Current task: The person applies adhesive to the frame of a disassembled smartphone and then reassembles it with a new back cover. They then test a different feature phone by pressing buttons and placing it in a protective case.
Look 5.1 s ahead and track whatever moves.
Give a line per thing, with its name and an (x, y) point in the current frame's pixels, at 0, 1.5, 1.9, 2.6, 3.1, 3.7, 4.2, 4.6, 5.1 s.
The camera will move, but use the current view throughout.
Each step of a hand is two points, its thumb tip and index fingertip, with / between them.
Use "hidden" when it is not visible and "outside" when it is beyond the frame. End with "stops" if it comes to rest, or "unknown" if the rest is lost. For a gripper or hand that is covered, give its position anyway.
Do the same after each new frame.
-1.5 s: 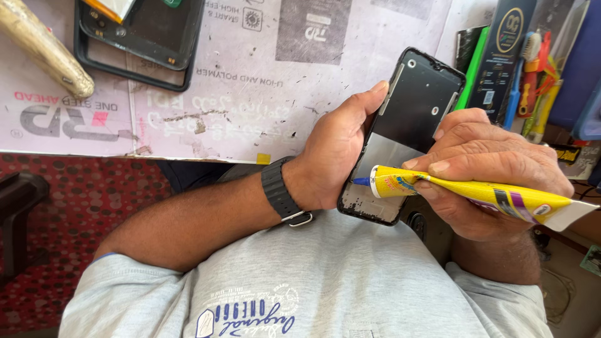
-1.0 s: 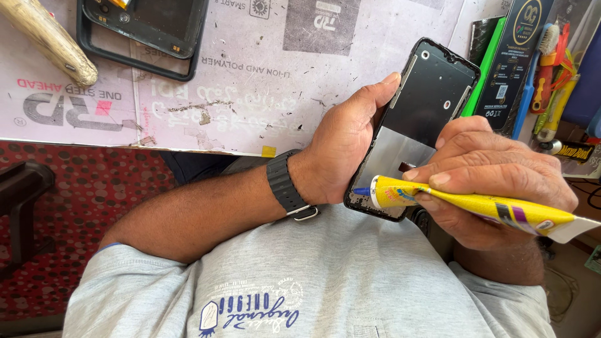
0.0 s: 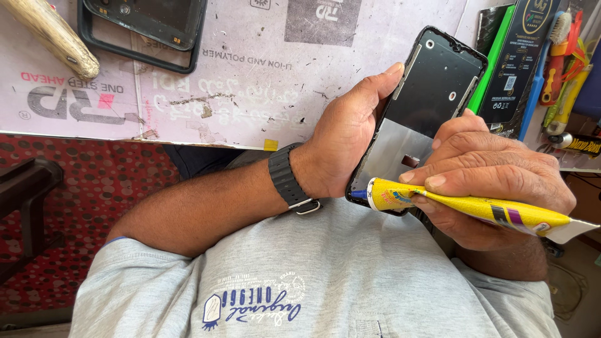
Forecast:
black and silver smartphone frame: (417, 122) (414, 121) (414, 122) (415, 121) (413, 123) (413, 123) (410, 124) (407, 128) (404, 131)
yellow adhesive tube: (474, 207) (473, 202) (480, 193) (481, 200) (486, 192) (490, 184) (496, 177) (503, 171) (518, 150)
left hand: (389, 70)/(429, 90) (389, 66)/(430, 89) (389, 68)/(432, 90) (393, 69)/(439, 92) (393, 67)/(444, 86) (394, 66)/(445, 87) (394, 70)/(445, 91) (393, 71)/(446, 93) (391, 71)/(449, 99)
right hand: (417, 198)/(433, 178) (413, 191)/(433, 171) (421, 180)/(442, 161) (422, 183)/(445, 167) (430, 172)/(452, 156) (435, 161)/(459, 151) (441, 156)/(465, 142) (448, 149)/(474, 137) (459, 127)/(491, 114)

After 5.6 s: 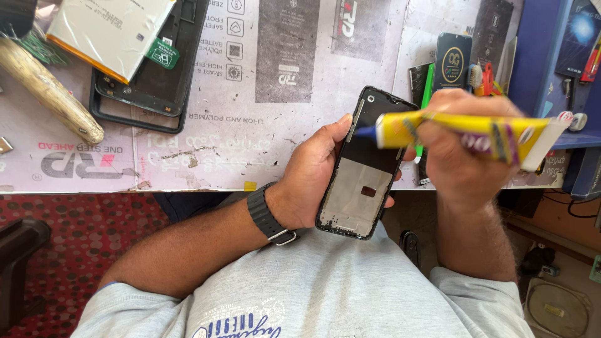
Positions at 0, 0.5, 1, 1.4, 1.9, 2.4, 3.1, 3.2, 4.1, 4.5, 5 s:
black and silver smartphone frame: (366, 164) (360, 160) (337, 132) (323, 106) (327, 124) (346, 108) stops
yellow adhesive tube: (460, 132) (539, 105) (545, 140) (523, 145) (499, 149) (489, 155) (534, 161) (533, 159) (522, 173) (477, 164) (461, 152)
small white tube cap: hidden (407, 121) (407, 121) (407, 121) (407, 121) (407, 121) (407, 121) (407, 121) hidden hidden (434, 173)
left hand: (345, 115)/(402, 134) (339, 107)/(401, 118) (312, 63)/(362, 97) (312, 57)/(317, 79) (340, 88)/(312, 97) (341, 103)/(294, 118) (332, 100)/(309, 115) (345, 114)/(327, 116) (410, 122)/(414, 127) (458, 181)/(472, 165) (467, 193)/(482, 177)
right hand: (430, 127)/(449, 120) (571, 102)/(543, 101) (568, 140)/(546, 132) (541, 147)/(521, 143) (512, 148)/(491, 143) (504, 154)/(480, 146) (545, 167)/(532, 152) (551, 163)/(532, 151) (521, 182)/(517, 160) (490, 167)/(472, 148) (471, 153)/(456, 136)

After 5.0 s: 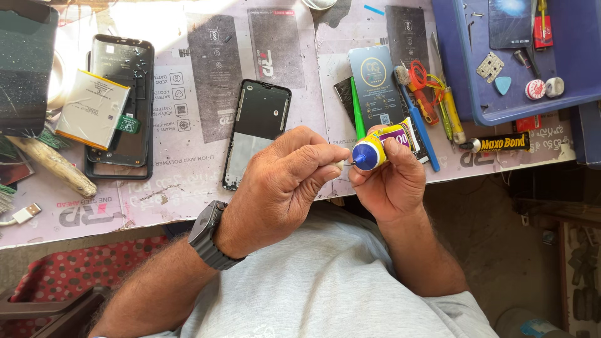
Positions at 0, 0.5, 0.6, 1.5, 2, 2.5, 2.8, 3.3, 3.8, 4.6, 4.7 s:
yellow adhesive tube: (385, 145) (386, 143) (385, 143) (385, 144) (382, 145) (382, 144) (384, 144) (334, 131) (318, 134) stops
left hand: (338, 171)/(344, 155) (341, 171)/(346, 155) (340, 168)/(346, 153) (340, 169)/(344, 154) (339, 170)/(344, 154) (338, 169)/(344, 154) (344, 180)/(354, 166) (343, 181)/(356, 162) (331, 179)/(339, 165) (329, 175)/(338, 158) (328, 172)/(336, 155)
right hand: (394, 143)/(375, 132) (396, 141)/(376, 130) (396, 142)/(375, 133) (393, 142)/(374, 133) (390, 143)/(371, 132) (390, 143)/(371, 133) (398, 143)/(379, 141) (356, 153)/(361, 110) (310, 159)/(330, 115) (311, 165)/(321, 123) (312, 162)/(322, 122)

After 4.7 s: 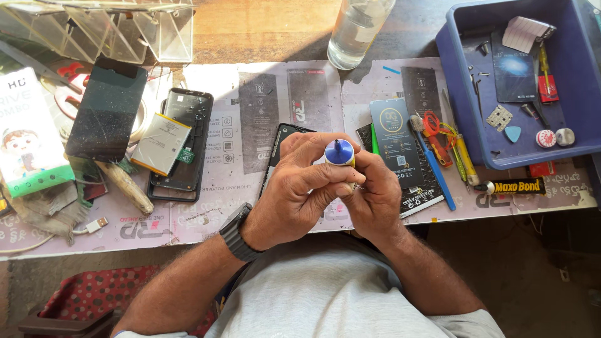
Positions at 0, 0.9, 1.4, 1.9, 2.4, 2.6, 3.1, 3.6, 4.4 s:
yellow adhesive tube: (341, 159) (338, 193) (334, 185) (332, 185) (335, 186) (336, 186) (337, 186) (338, 185) (324, 185)
small white tube cap: (351, 187) (302, 178) (309, 180) (309, 179) (311, 180) (312, 179) (314, 179) (315, 179) (299, 182)
left hand: (351, 192)/(359, 178) (310, 189)/(311, 170) (310, 186)/(322, 172) (313, 185)/(320, 173) (315, 185)/(322, 173) (317, 186)/(322, 174) (317, 186)/(322, 174) (313, 188)/(322, 178) (288, 195)/(301, 181)
right hand: (337, 185)/(347, 153) (333, 211)/(337, 176) (330, 200)/(335, 167) (329, 200)/(333, 168) (331, 202)/(335, 170) (331, 202)/(335, 170) (332, 204)/(335, 170) (330, 201)/(335, 170) (322, 195)/(326, 171)

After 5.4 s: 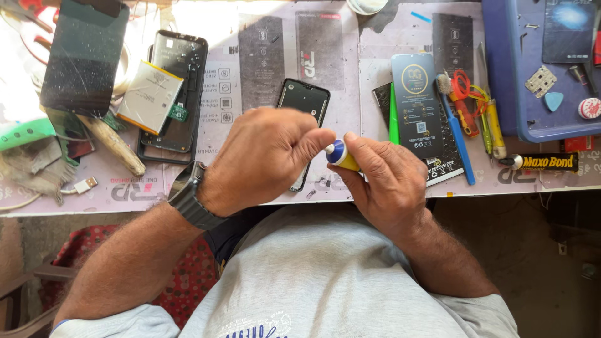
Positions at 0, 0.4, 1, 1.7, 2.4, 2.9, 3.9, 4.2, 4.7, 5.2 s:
black and silver smartphone frame: (302, 117) (302, 117) (302, 117) (302, 117) (302, 117) (308, 129) (309, 121) (291, 128) (296, 100) (294, 96)
yellow adhesive tube: (347, 157) (371, 168) (470, 120) (468, 125) (466, 131) stops
small white tube cap: (330, 148) (348, 153) (457, 91) (459, 93) stops
left hand: (329, 138)/(299, 155) (346, 157)/(335, 149) (310, 148)/(299, 109) (280, 123)/(263, 101) (271, 192)/(247, 130) (276, 192)/(250, 130) (213, 84)/(320, 95) (190, 96)/(315, 94) (207, 66)/(316, 77) (221, 75)/(315, 72)
right hand: (330, 164)/(349, 138) (348, 185)/(348, 145) (450, 122)/(482, 91) (377, 99)/(419, 66) (325, 93)/(321, 73) (320, 125)/(325, 67) (317, 113)/(336, 14) (359, 53)/(364, 14) (464, 69)/(477, 57) (397, 126)/(442, 95)

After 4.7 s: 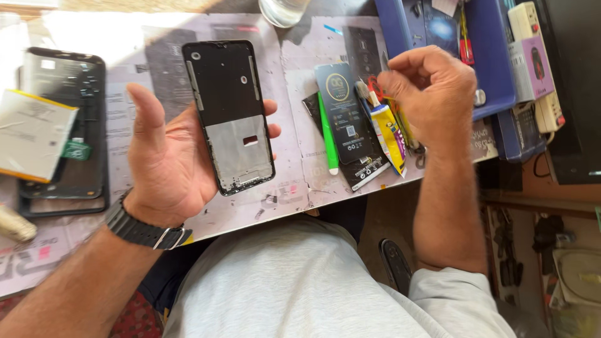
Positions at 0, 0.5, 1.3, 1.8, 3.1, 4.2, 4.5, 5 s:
black and silver smartphone frame: (230, 117) (227, 114) (226, 115) (225, 113) (221, 119) (230, 131) (233, 132) (233, 136)
replacement phone screen panel: (345, 112) (345, 112) (346, 103) (429, 97) (318, 156) (311, 171) (315, 169) (318, 162)
left hand: (118, 88)/(248, 92) (140, 97)/(245, 86) (143, 100)/(246, 87) (141, 98)/(247, 88) (117, 93)/(237, 85) (120, 107)/(242, 101) stops
right hand: (379, 75)/(386, 64) (329, 131)/(362, 99) (336, 113)/(371, 76) (471, 110)/(405, 75) (361, 158)/(293, 130) (347, 172)/(282, 132) (351, 168)/(286, 131) (353, 164)/(299, 141)

